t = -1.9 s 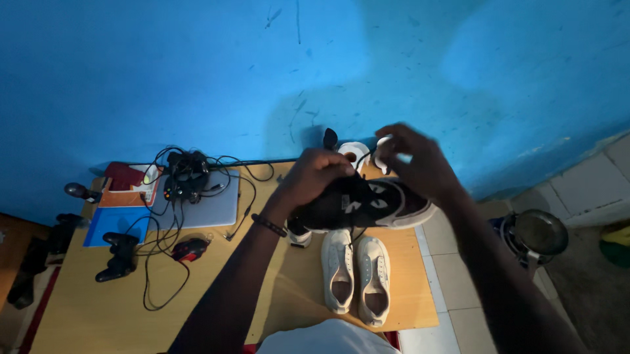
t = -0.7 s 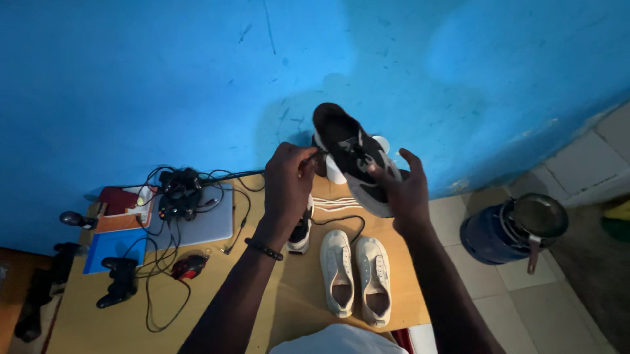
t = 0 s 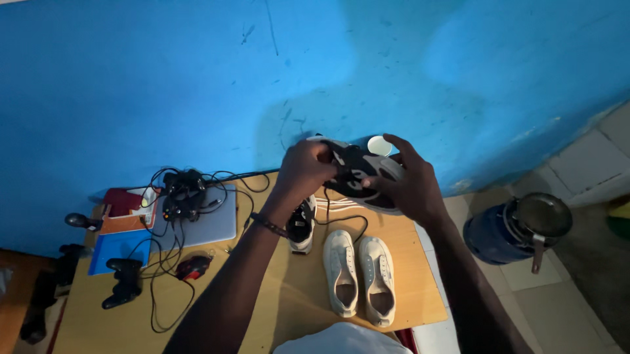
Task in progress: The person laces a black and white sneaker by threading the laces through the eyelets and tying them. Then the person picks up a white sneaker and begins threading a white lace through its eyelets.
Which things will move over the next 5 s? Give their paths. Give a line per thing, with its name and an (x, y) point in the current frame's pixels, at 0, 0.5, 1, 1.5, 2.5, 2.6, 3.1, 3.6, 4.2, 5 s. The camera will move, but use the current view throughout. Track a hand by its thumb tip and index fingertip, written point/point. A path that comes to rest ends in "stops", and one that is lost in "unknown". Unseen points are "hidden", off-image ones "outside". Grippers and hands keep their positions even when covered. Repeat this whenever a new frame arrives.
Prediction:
black and white sneaker: (360, 175) (360, 179) (356, 198) (340, 229) (327, 207) (329, 206) (345, 198) (341, 193) (341, 186) (342, 171)
black shoelace: (339, 174) (344, 168) (351, 160) (358, 151) (341, 183) (344, 179) (344, 169) (354, 117) (332, 156) (325, 135)
left hand: (341, 167)/(335, 161) (330, 168)/(340, 165) (323, 163)/(338, 165) (334, 186)/(331, 193) (311, 172)/(316, 179) (309, 173)/(317, 176) (334, 178)/(326, 170) (318, 177)/(320, 171) (320, 160)/(324, 152) (320, 148)/(326, 144)
right hand: (364, 184)/(387, 135) (369, 183)/(386, 133) (369, 162)/(350, 164) (377, 104)/(372, 101) (342, 179)/(347, 171) (347, 171)/(347, 168) (346, 161)/(346, 154) (373, 95)/(365, 94) (338, 142)/(332, 140) (331, 138)/(333, 131)

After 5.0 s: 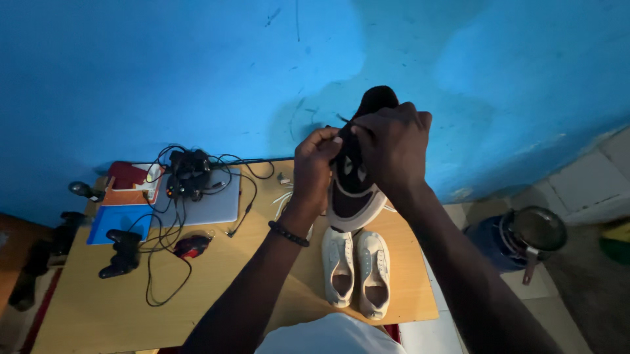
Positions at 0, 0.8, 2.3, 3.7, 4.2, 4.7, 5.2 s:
black and white sneaker: (360, 165) (356, 168) (361, 173) (431, 128) (392, 127) (380, 140) (384, 152)
black shoelace: (349, 126) (347, 141) (348, 142) (366, 99) (374, 122) (347, 129) (339, 142)
left hand: (340, 139)/(346, 136) (336, 141)/(342, 136) (339, 142)/(350, 141) (276, 114)/(280, 113) (359, 132)/(356, 116) (337, 127)/(336, 145) (321, 135)/(323, 141)
right hand: (355, 130)/(358, 123) (356, 141)/(357, 131) (351, 143)/(356, 139) (442, 143)/(415, 134) (411, 138)/(389, 128) (396, 142)/(368, 140) (400, 155)/(378, 147)

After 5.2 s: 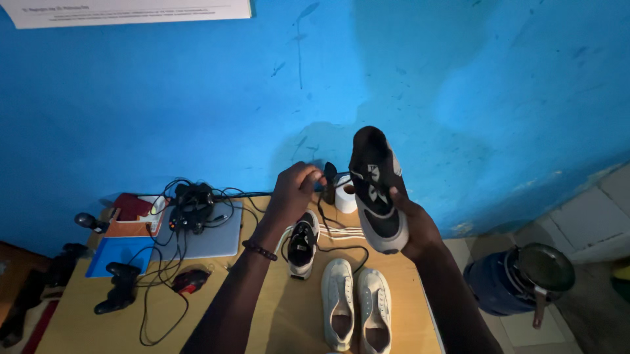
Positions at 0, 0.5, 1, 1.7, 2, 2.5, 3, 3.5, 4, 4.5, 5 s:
black and white sneaker: (379, 189) (380, 184) (383, 214) (367, 211) (362, 222) (369, 219) (357, 226) (349, 225) (342, 197) (333, 197) (345, 217)
black shoelace: (337, 178) (343, 170) (347, 224) (346, 230) (347, 238) (343, 243) (333, 231) (365, 194) (352, 196) (364, 193) (397, 169)
left hand: (319, 172)/(321, 177) (315, 164)/(315, 170) (351, 206)/(345, 205) (342, 208)/(342, 211) (341, 218)/(345, 218) (336, 220)/(342, 218) (333, 210)/(340, 195) (337, 199)/(335, 195) (319, 187)/(319, 187) (309, 188)/(308, 187) (325, 198)/(326, 197)
right hand: (394, 192)/(374, 183) (399, 188)/(380, 185) (380, 213)/(377, 208) (348, 224)/(352, 205) (354, 207)/(362, 211) (342, 214)/(350, 212) (355, 210)/(358, 201) (375, 192)/(376, 186) (360, 204)/(359, 202) (391, 190)/(388, 188) (408, 145)/(403, 142)

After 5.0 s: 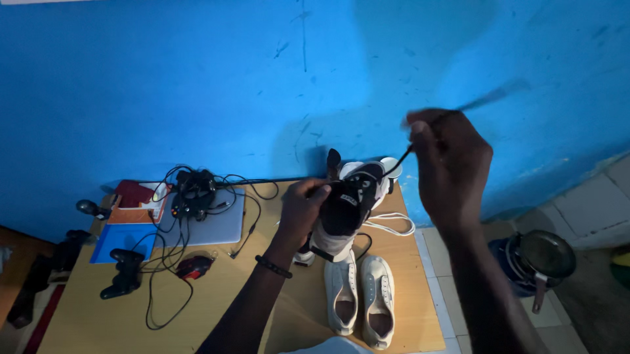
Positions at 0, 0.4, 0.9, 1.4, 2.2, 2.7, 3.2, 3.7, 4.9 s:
black and white sneaker: (348, 206) (348, 203) (349, 192) (343, 190) (348, 197) (348, 192) (371, 172) (393, 183) (367, 184)
black shoelace: (404, 157) (346, 179) (339, 176) (332, 172) (337, 179) (338, 164) (358, 154) (327, 154) hidden
left hand: (328, 188)/(328, 187) (328, 183)/(333, 184) (328, 180)/(334, 175) (326, 179)/(332, 177) (334, 182)/(338, 177) (328, 167)/(334, 162) (343, 159)/(348, 154) (271, 147)/(273, 145) (355, 200)/(347, 167)
right hand: (415, 132)/(411, 129) (351, 183)/(351, 173) (352, 188)/(360, 184) (338, 186)/(346, 184) (339, 188)/(352, 187) (351, 167)/(379, 152) (395, 153)/(370, 155) (418, 163)/(397, 159) (393, 180)/(389, 172)

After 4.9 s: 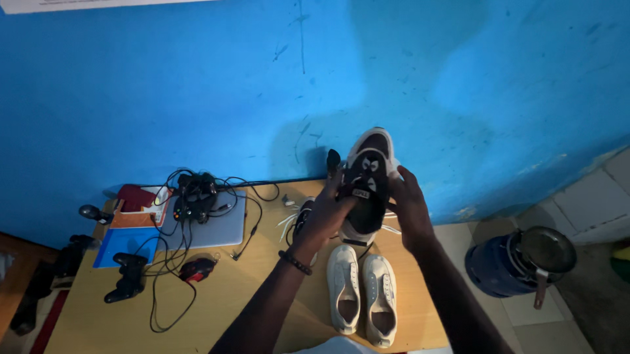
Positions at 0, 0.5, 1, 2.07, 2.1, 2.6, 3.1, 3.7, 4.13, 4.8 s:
black and white sneaker: (366, 185) (365, 185) (367, 194) (384, 179) (386, 179) (367, 179) (370, 179) (373, 188) (375, 192) (369, 197)
left hand: (355, 201)/(347, 168) (351, 193)/(348, 172) (350, 197)/(348, 191) (348, 192)/(358, 194) (348, 190)/(357, 192) (335, 184)/(358, 173) (355, 192)/(363, 179) (355, 197)/(366, 183) (344, 196)/(361, 191) (339, 189)/(358, 186)
right hand: (392, 181)/(388, 173) (385, 209)/(397, 180) (383, 208)/(386, 186) (362, 205)/(369, 204) (359, 207)/(366, 205) (364, 201)/(372, 192) (391, 169)/(424, 150) (407, 153)/(412, 154) (402, 149)/(398, 150) (401, 148)/(388, 157)

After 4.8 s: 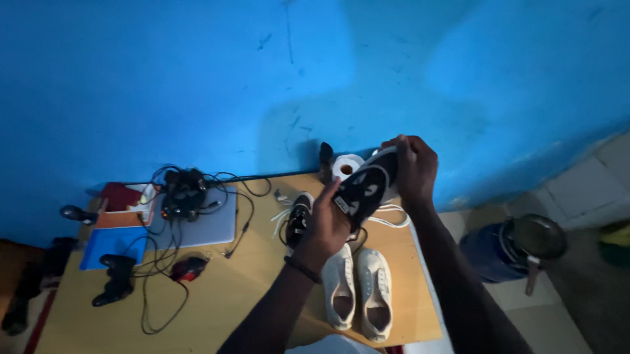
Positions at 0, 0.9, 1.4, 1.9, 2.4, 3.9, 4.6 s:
black and white sneaker: (366, 187) (285, 199) (289, 203) (280, 203) (276, 211) stops
white shoelaces: (382, 216) (382, 216) (382, 216) (382, 216) (382, 216) (382, 216) (361, 203)
left hand: (336, 179)/(355, 175) (261, 191)/(279, 183) (266, 198)/(277, 196) (269, 218)/(267, 221) (271, 227)/(267, 227) (333, 217)/(338, 205) (360, 197)/(360, 192)
right hand: (400, 136)/(386, 145) (299, 208)/(302, 196) (289, 211)/(283, 216) (286, 214)/(283, 213) (283, 233)/(289, 219) (353, 221)/(353, 209) (386, 200)/(383, 189)

